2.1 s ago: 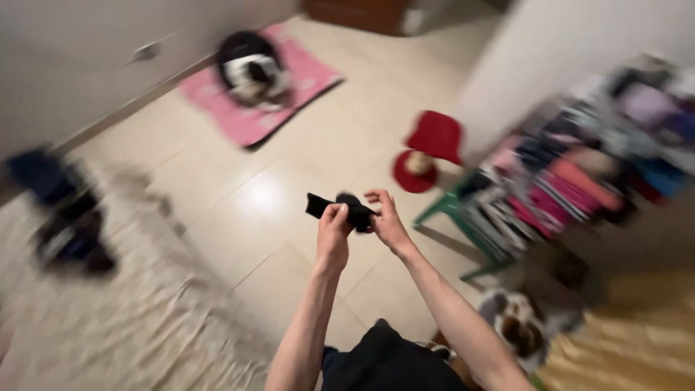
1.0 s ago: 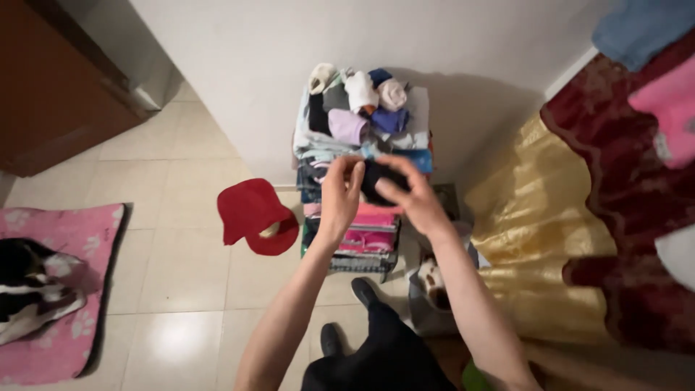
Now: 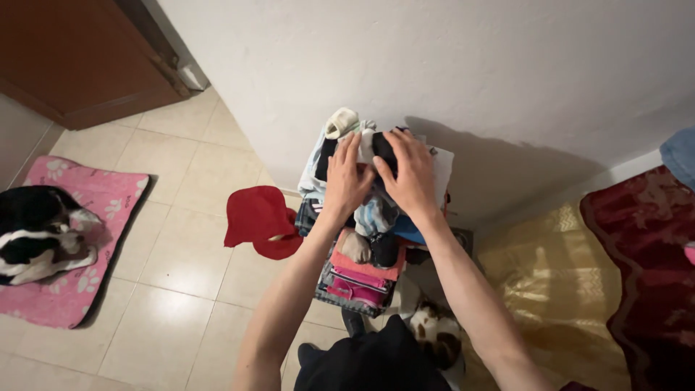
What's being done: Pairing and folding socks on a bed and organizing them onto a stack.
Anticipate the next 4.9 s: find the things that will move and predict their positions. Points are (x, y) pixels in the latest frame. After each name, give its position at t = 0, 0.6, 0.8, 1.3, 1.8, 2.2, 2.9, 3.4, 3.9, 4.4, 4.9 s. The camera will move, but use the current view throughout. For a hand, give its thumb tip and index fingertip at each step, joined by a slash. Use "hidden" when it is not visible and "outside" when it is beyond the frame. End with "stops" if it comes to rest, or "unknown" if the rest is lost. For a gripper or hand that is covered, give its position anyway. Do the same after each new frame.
black pair of socks: (384, 149) (349, 171) hidden hidden hidden hidden hidden hidden hidden hidden hidden
left hand: (369, 167)/(356, 133) (188, 268)/(172, 255) outside outside outside outside outside outside outside outside outside
right hand: (378, 159)/(388, 133) (205, 280)/(194, 268) outside outside outside outside outside outside outside outside outside

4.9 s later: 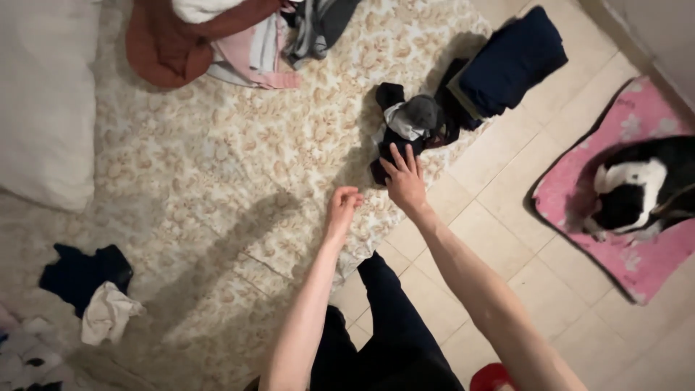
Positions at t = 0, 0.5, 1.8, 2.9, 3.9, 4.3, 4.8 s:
cream underwear: (108, 313) (108, 313) (132, 311) (248, 320) (302, 312) (228, 298) (267, 281)
left hand: (354, 195)/(356, 190) (211, 276)/(213, 268) (55, 386)/(44, 371) (228, 373)/(251, 374) (230, 357)/(240, 339) outside (227, 362)/(196, 342)
right hand: (387, 180)/(381, 159) (207, 290)/(200, 282) (115, 343)/(113, 331) outside outside (368, 352)/(335, 324) (287, 390)/(301, 373)

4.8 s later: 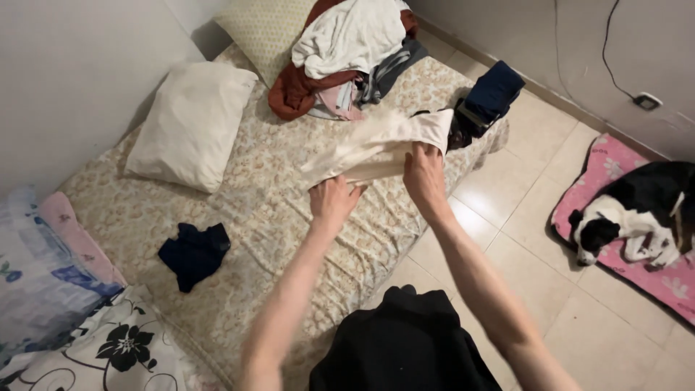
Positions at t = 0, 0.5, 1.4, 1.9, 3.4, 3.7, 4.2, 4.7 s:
cream underwear: (380, 146) (349, 189) (310, 188) (338, 227) (352, 204) (342, 200) (351, 193) (346, 208)
left hand: (358, 184)/(337, 177) (313, 224)/(297, 218) (248, 191)/(246, 178) (297, 223)/(295, 228) (319, 205)/(313, 210) (316, 201)/(312, 204) (357, 208)/(357, 200) (345, 217)/(348, 218)
right hand: (409, 152)/(418, 136) (402, 195)/(396, 180) (362, 169)/(368, 156) (378, 203)/(375, 196) (396, 194)/(402, 195) (357, 190)/(359, 194) (376, 190)/(374, 193) (348, 204)/(347, 191)

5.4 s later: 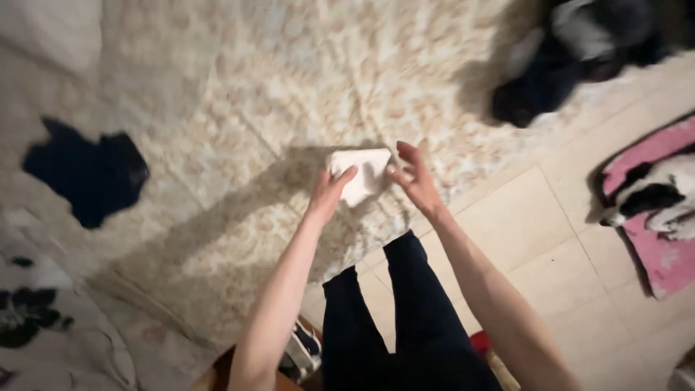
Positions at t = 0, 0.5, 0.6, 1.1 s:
cream underwear: (362, 174) (493, 273) (551, 377) outside
left hand: (356, 173)/(350, 164) (479, 312)/(490, 275) outside/(546, 378) outside
right hand: (389, 169)/(401, 143) (535, 275)/(508, 261) (603, 386)/(568, 359) outside

